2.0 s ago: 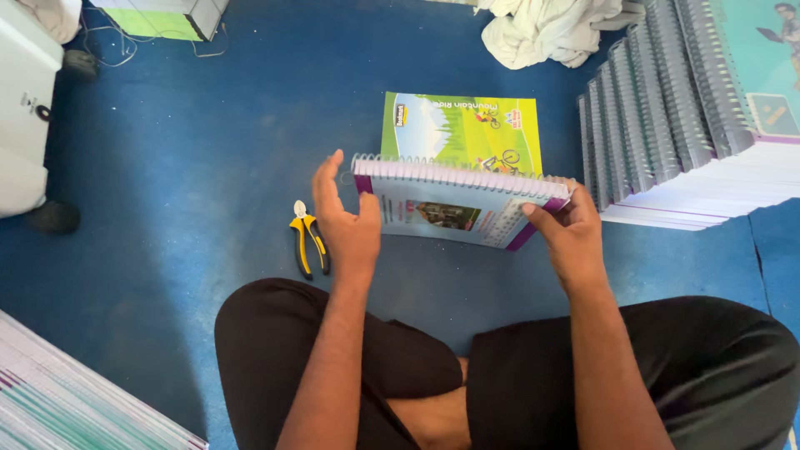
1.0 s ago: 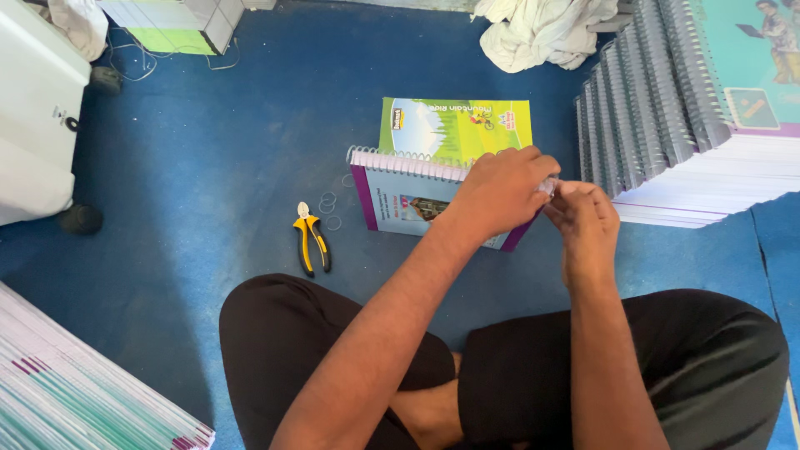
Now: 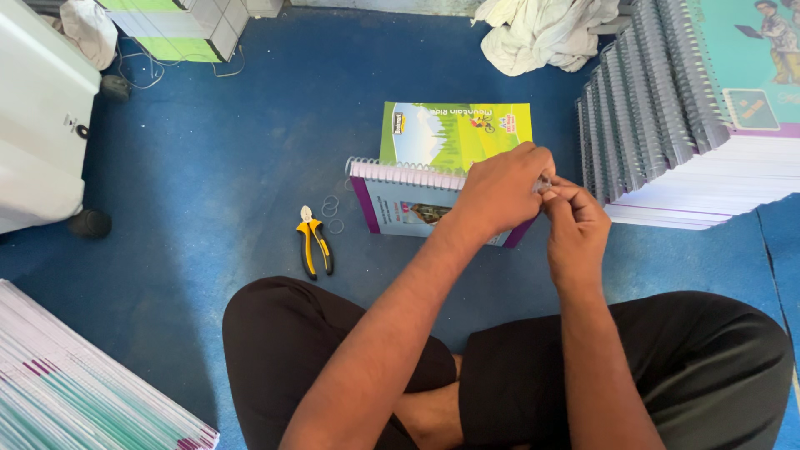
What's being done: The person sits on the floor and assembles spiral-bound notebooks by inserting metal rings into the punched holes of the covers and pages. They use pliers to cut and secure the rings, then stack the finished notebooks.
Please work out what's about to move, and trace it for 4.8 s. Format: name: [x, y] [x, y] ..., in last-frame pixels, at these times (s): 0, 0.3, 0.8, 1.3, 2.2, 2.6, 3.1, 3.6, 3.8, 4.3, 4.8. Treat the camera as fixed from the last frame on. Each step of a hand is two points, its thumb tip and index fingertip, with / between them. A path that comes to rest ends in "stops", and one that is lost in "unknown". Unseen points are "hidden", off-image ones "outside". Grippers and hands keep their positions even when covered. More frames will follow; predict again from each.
left hand: [544, 192]/[543, 177] [544, 194]/[540, 175] [542, 190]/[543, 183] [543, 190]/[541, 177] [544, 194]/[544, 181] [544, 188]/[545, 175] [546, 196]/[547, 174] [547, 203]/[546, 183] [548, 196]/[548, 177] [445, 190]/[456, 153] [384, 193]/[368, 165]
right hand: [551, 194]/[542, 189] [551, 194]/[543, 193] [554, 188]/[545, 184] [556, 186]/[547, 182] [564, 186]/[552, 183] [563, 181]/[550, 177] [563, 183]/[557, 185] [559, 183]/[559, 186] [557, 182]/[556, 177] [521, 200]/[532, 169] [511, 203]/[530, 171]

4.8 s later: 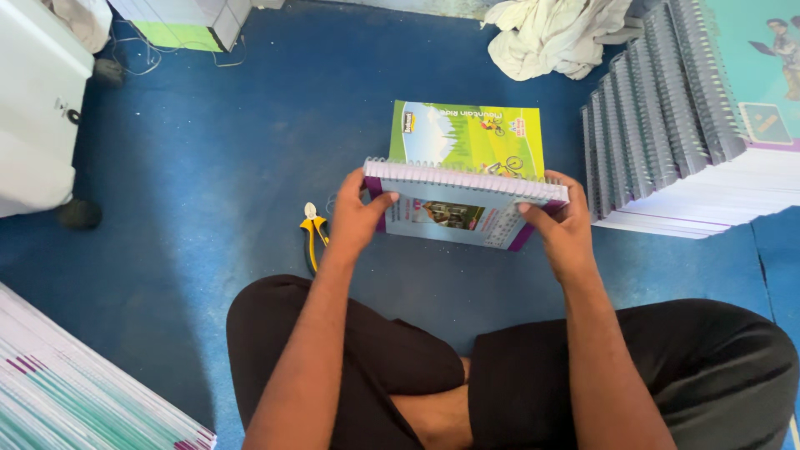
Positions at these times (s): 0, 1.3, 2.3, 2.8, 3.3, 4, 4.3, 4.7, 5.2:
blue and purple spiral notebook: [460, 204] [466, 195] stops
yellow and black cutting pliers: [314, 234] [314, 234] [324, 237] [332, 217] [361, 210] [391, 207] [398, 201] [392, 197] [389, 196]
left hand: [396, 195]/[380, 166] [404, 201]/[390, 178] [342, 231]/[296, 216] [344, 207]/[336, 206] [373, 208]/[369, 181] [365, 183]/[370, 174] [373, 172]/[371, 162] stops
right hand: [524, 209]/[542, 178] [529, 200]/[562, 169] [562, 194]/[598, 165] [598, 193]/[623, 191] [398, 247]/[413, 226] [397, 235]/[405, 241] [405, 226]/[422, 240] [401, 220]/[421, 235] [396, 219]/[417, 236]

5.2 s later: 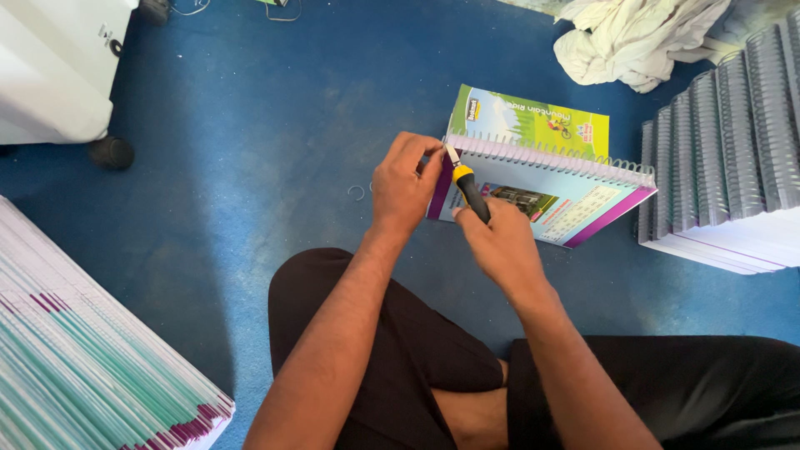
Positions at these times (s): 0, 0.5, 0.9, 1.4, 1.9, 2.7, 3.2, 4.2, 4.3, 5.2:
yellow and black cutting pliers: [469, 185] [468, 184] [469, 181] [456, 216] [446, 252] [412, 248] [400, 235] [408, 235] stops
small clear spiral coil offcut: hidden hidden hidden [391, 139] [378, 174] [399, 173] hidden hidden hidden hidden
left hand: [441, 151]/[439, 146] [440, 154]/[438, 146] [438, 152]/[437, 146] [382, 139]/[387, 138] [374, 173]/[375, 171] [398, 174]/[400, 167] [413, 174]/[417, 168] [454, 179]/[444, 151] stops
right hand: [460, 210]/[477, 230] [459, 207]/[475, 220] [451, 192]/[475, 213] [448, 234]/[469, 226] [447, 274]/[459, 258] [410, 272]/[422, 256] [413, 261]/[411, 248] [600, 220]/[656, 178] [598, 213]/[641, 178] [594, 212]/[613, 187]

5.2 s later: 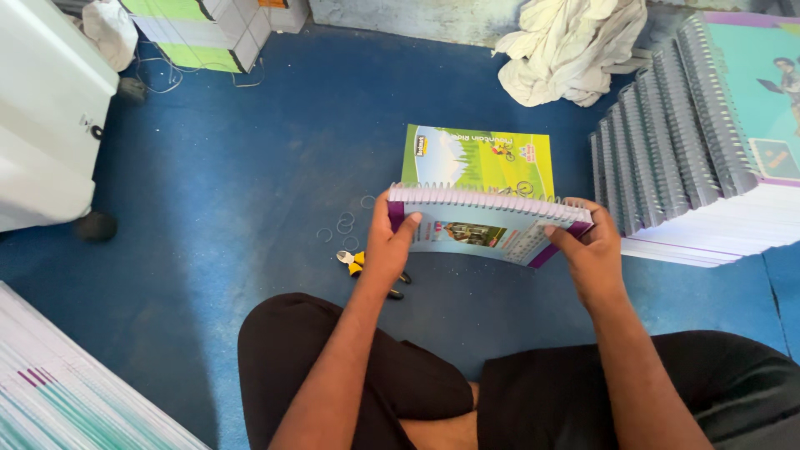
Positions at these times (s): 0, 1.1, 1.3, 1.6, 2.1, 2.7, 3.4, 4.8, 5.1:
blue and purple spiral notebook: [484, 224] [487, 225] [486, 225] [483, 225] [483, 232] [518, 183] [501, 209] [456, 239] [462, 232]
left hand: [417, 215]/[403, 188] [420, 214]/[391, 172] [453, 209]/[446, 162] [486, 213]/[494, 191] [481, 217]/[484, 201] [523, 144]/[505, 127] [483, 157]/[534, 107] [438, 236]/[429, 222] [451, 221]/[449, 207]
right hand: [548, 228]/[563, 202] [541, 237]/[552, 219] [541, 239]/[550, 219] [536, 242]/[542, 228] [569, 236]/[593, 218] [570, 206]/[510, 215] [520, 219]/[491, 221] [588, 214]/[550, 197] [519, 238]/[537, 209]

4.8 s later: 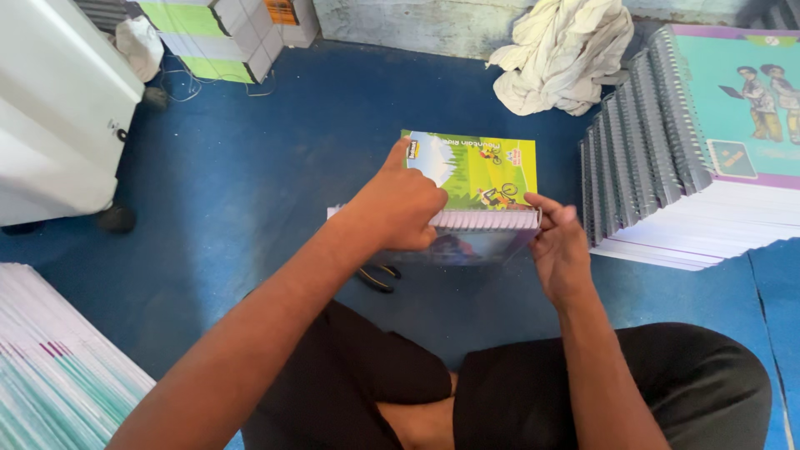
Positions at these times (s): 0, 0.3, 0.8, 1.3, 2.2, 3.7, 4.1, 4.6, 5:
blue and purple spiral notebook: [440, 233] [447, 227] [454, 229] [453, 229] [454, 222] [447, 220] stops
left hand: [421, 229]/[413, 215] [435, 216]/[434, 203] [409, 218]/[407, 187] [395, 220]/[381, 197] [393, 226]/[365, 184] [536, 222]/[542, 202] [534, 219]/[547, 201] [537, 216]/[543, 197] [538, 211]/[542, 195]
right hand: [560, 207]/[528, 194] [500, 232]/[517, 206] [501, 233]/[517, 214] [500, 231]/[518, 214] [501, 229]/[518, 210] [551, 212]/[546, 205] [557, 210]/[547, 211] [551, 210]/[542, 206] [547, 211]/[537, 212]

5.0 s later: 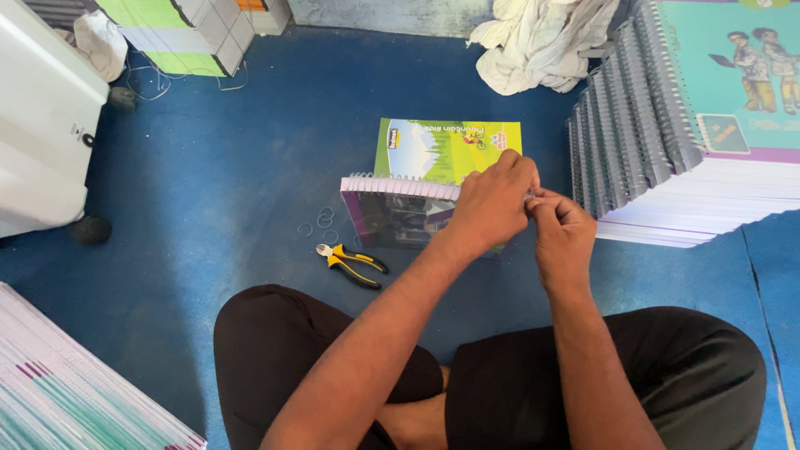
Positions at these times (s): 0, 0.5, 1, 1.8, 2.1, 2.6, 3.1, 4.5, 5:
blue and purple spiral notebook: [434, 214] [435, 211] [437, 212] [437, 214] [438, 214] [438, 217] [441, 216] [451, 216] [452, 216]
left hand: [527, 202]/[530, 186] [529, 209]/[538, 196] [527, 205]/[538, 184] [526, 210]/[538, 196] [529, 204]/[543, 181] [529, 204]/[529, 191] [452, 200]/[462, 175] [387, 213]/[374, 186] [392, 216]/[382, 195]
right hand: [536, 201]/[527, 203] [545, 197]/[533, 197] [549, 197]/[540, 197] [551, 194]/[541, 194] [553, 191]/[544, 193] [544, 192]/[541, 194] [510, 220]/[529, 180] [507, 218]/[525, 187] [505, 220]/[519, 199]

